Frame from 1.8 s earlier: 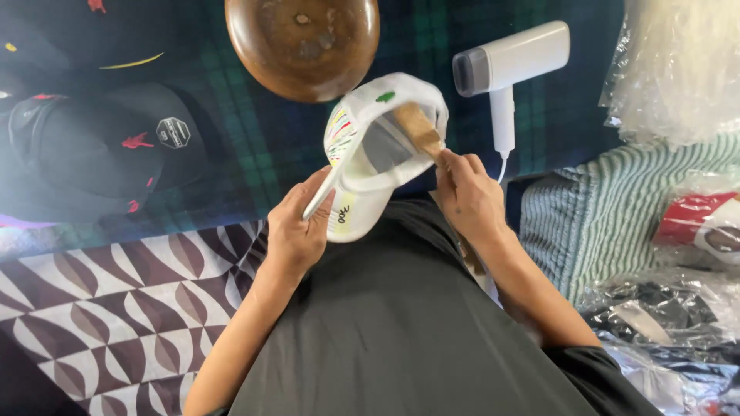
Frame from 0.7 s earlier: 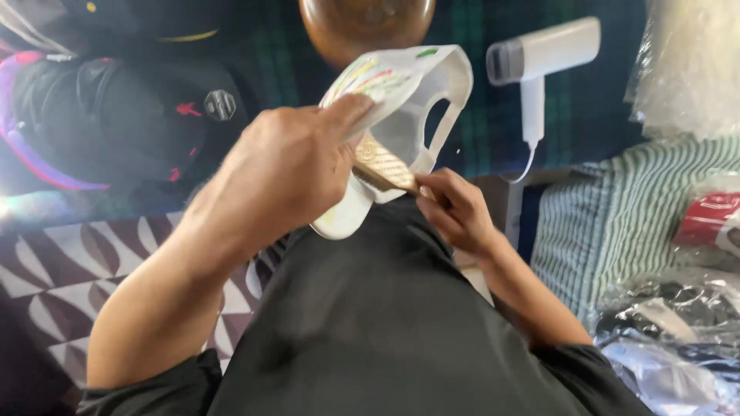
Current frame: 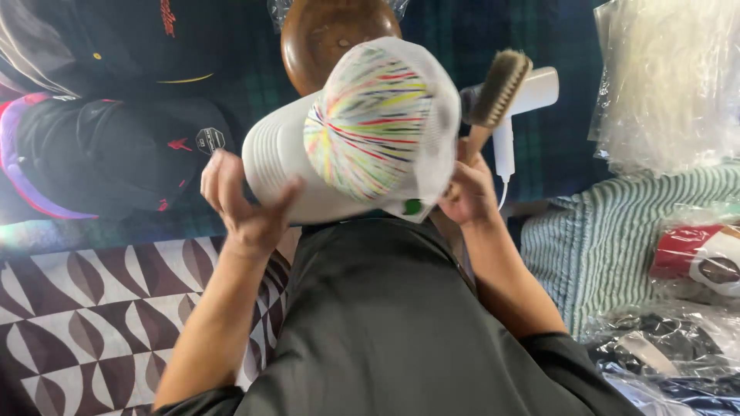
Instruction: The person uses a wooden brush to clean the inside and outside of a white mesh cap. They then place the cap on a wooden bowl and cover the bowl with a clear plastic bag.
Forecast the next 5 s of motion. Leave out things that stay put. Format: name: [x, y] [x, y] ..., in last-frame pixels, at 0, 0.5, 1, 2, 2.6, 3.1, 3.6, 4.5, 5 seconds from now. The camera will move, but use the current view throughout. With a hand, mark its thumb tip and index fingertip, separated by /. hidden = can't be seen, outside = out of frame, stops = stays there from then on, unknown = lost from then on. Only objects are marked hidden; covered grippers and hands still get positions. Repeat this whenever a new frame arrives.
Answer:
white mesh cap with colorful streaks: [358, 133] [336, 103] [305, 82] [350, 47] [354, 75] [348, 65] [339, 53] [354, 87] [350, 83]
wooden brush: [491, 106] [482, 77] [477, 113] [451, 53] [432, 77] outside [370, 1] outside [426, 42]
left hand: [304, 189]/[271, 191] [240, 159]/[262, 139] [253, 174]/[241, 150] [299, 122]/[302, 115] [314, 140]/[314, 139] outside [289, 44]/[275, 10] [321, 146]/[314, 130] [320, 142]/[313, 128]
right hand: [441, 168]/[455, 163] [480, 126]/[475, 140] [451, 146]/[433, 164] [410, 104]/[429, 108] [397, 119]/[415, 118] [403, 3]/[401, 0] [406, 33]/outside outside [446, 70]/[437, 60]

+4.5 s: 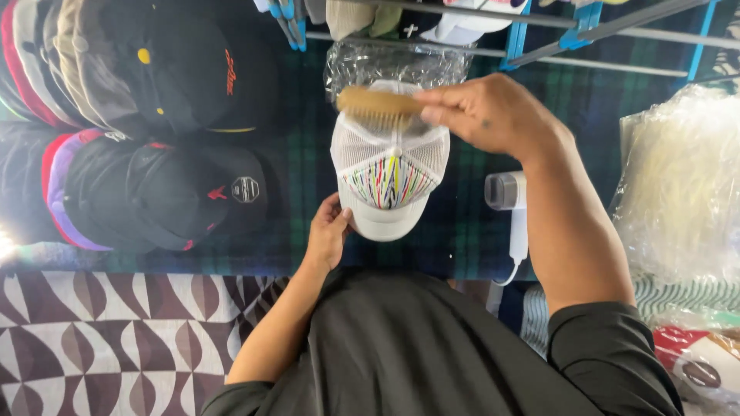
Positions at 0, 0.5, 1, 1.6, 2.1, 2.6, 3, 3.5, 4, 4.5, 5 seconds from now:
white mesh cap with colorful streaks: [390, 162] [386, 158] [383, 159] [388, 159] [401, 168] [392, 161] [394, 159] [393, 160] [405, 154] [386, 154] [385, 153]
wooden brush: [391, 106] [468, 145] [459, 166] [452, 184] [363, 164] [316, 108] [324, 173] [307, 88] [388, 190] [502, 105] [464, 157]
left hand: [349, 210]/[344, 192] [349, 207]/[343, 191] [344, 212]/[340, 195] [347, 210]/[343, 195] [351, 200]/[350, 187] [311, 115]/[301, 127] [319, 202]/[327, 192] [298, 112]/[289, 113] [396, 231]/[394, 216] [353, 210]/[345, 196] [351, 210]/[345, 196]
right hand: [429, 118]/[418, 104] [483, 175]/[474, 161] [470, 205]/[471, 186] [460, 204]/[459, 199] [380, 248]/[380, 229] [451, 185]/[452, 178] [443, 188]/[446, 179] [446, 195]/[449, 187] [400, 239]/[399, 205] [506, 133]/[497, 137] [466, 184]/[459, 183]

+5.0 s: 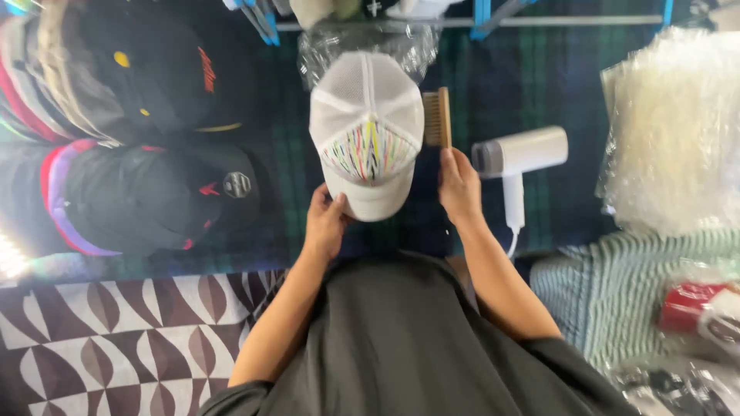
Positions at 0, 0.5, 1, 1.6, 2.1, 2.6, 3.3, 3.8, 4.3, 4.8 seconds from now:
wooden brush: [441, 125] [438, 114] [449, 151] [453, 135] [453, 135] [449, 151] [407, 45] [462, 109] [436, 159] [362, 178]
left hand: [340, 195]/[333, 182] [338, 196]/[332, 184] [338, 194]/[335, 185] [314, 91]/[323, 78] [311, 87]/[323, 78] [338, 197]/[336, 188] [338, 202]/[340, 199] stops
right hand: [445, 151]/[440, 153] [446, 137]/[444, 137] [440, 177]/[457, 164] [425, 90]/[408, 79] [425, 88]/[403, 79] [436, 186]/[460, 170] [440, 68]/[435, 65] [470, 153]/[471, 137] [439, 185]/[445, 177] [394, 213]/[387, 194]

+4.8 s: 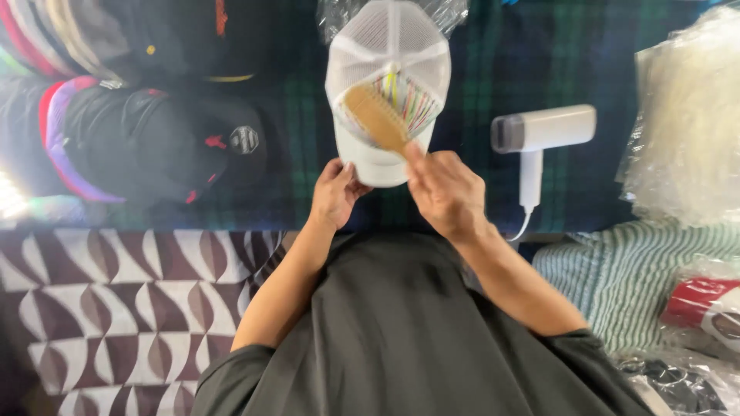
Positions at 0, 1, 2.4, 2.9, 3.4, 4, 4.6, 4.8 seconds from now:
wooden brush: [384, 124] [410, 179] [434, 24] [418, 93] [408, 32] [304, 121] [495, 95] [481, 95]
left hand: [349, 164]/[351, 161] [342, 159]/[348, 164] [344, 158]/[350, 165] [374, 169]/[369, 138] [384, 59]/[369, 70] [303, 145]/[310, 160] [352, 150]/[361, 152] [299, 118]/[308, 120]
right hand: [413, 171]/[408, 148] [425, 208]/[431, 185] [470, 66]/[461, 49] [422, 146]/[442, 129] [411, 152]/[411, 140] [391, 177]/[387, 173] [477, 121]/[491, 112] [473, 122]/[494, 99]

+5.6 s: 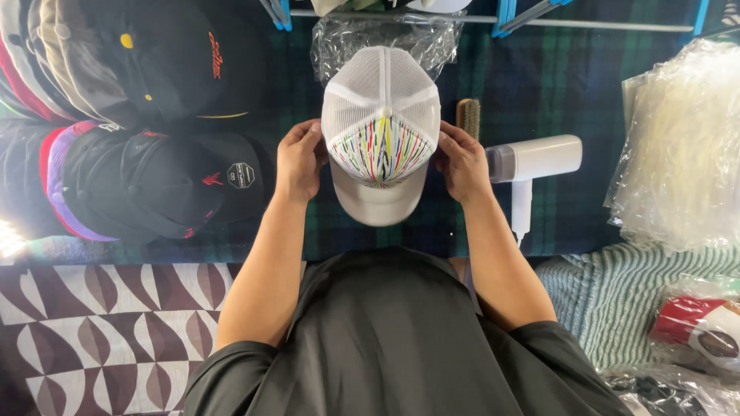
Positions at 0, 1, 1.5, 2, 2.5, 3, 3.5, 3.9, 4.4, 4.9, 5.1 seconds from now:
white mesh cap with colorful streaks: [380, 134] [395, 210] [390, 247] [392, 265] [393, 300] [385, 273] [384, 265] [386, 267] [390, 263] [396, 259] [407, 256]
left hand: [317, 125]/[324, 122] [323, 197]/[315, 171] [336, 267]/[338, 215] [336, 251]/[345, 238] [326, 269]/[335, 270] [335, 242]/[341, 245] [368, 271]/[378, 236] [383, 271]/[375, 266] [370, 211]/[374, 206] [331, 180]/[336, 180] [302, 199]/[330, 182]
right hand: [438, 135]/[436, 124] [461, 202]/[475, 153] [461, 223]/[461, 190] [460, 242]/[450, 220] [477, 263]/[460, 260] [433, 253]/[421, 241] [418, 255]/[408, 235] [421, 258]/[408, 254] [469, 209]/[461, 183] [460, 199]/[450, 173] [467, 193]/[458, 178]

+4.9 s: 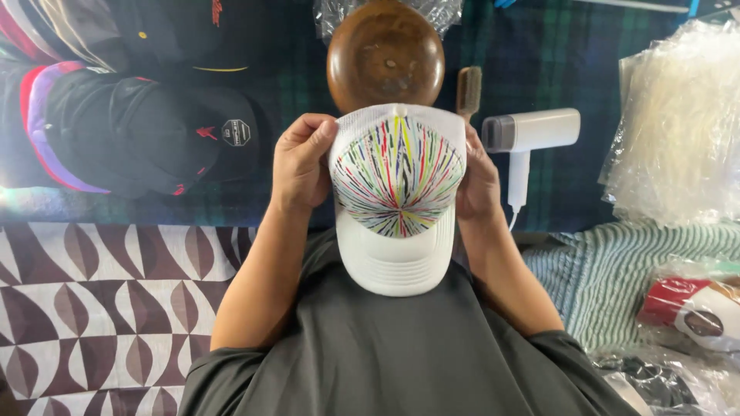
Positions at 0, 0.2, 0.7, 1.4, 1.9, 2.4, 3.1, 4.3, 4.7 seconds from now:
white mesh cap with colorful streaks: [398, 194] [408, 194] [394, 185] [412, 142] [419, 168] [386, 140] [399, 151] [406, 137] [411, 138]
left hand: [331, 121]/[335, 123] [300, 139]/[329, 125] [315, 154]/[348, 143] [435, 255]/[435, 229] [438, 222]/[452, 201] [428, 187]/[436, 162] [346, 115]/[342, 117] [342, 129]/[333, 140] [350, 122]/[342, 127]
right hand: [463, 144]/[453, 118] [470, 139]/[462, 123] [473, 142]/[455, 134] [485, 170]/[463, 127] [514, 161]/[443, 125] [443, 158]/[434, 160] [436, 164]/[447, 130] [445, 79]/[435, 74] [456, 80]/[444, 74]

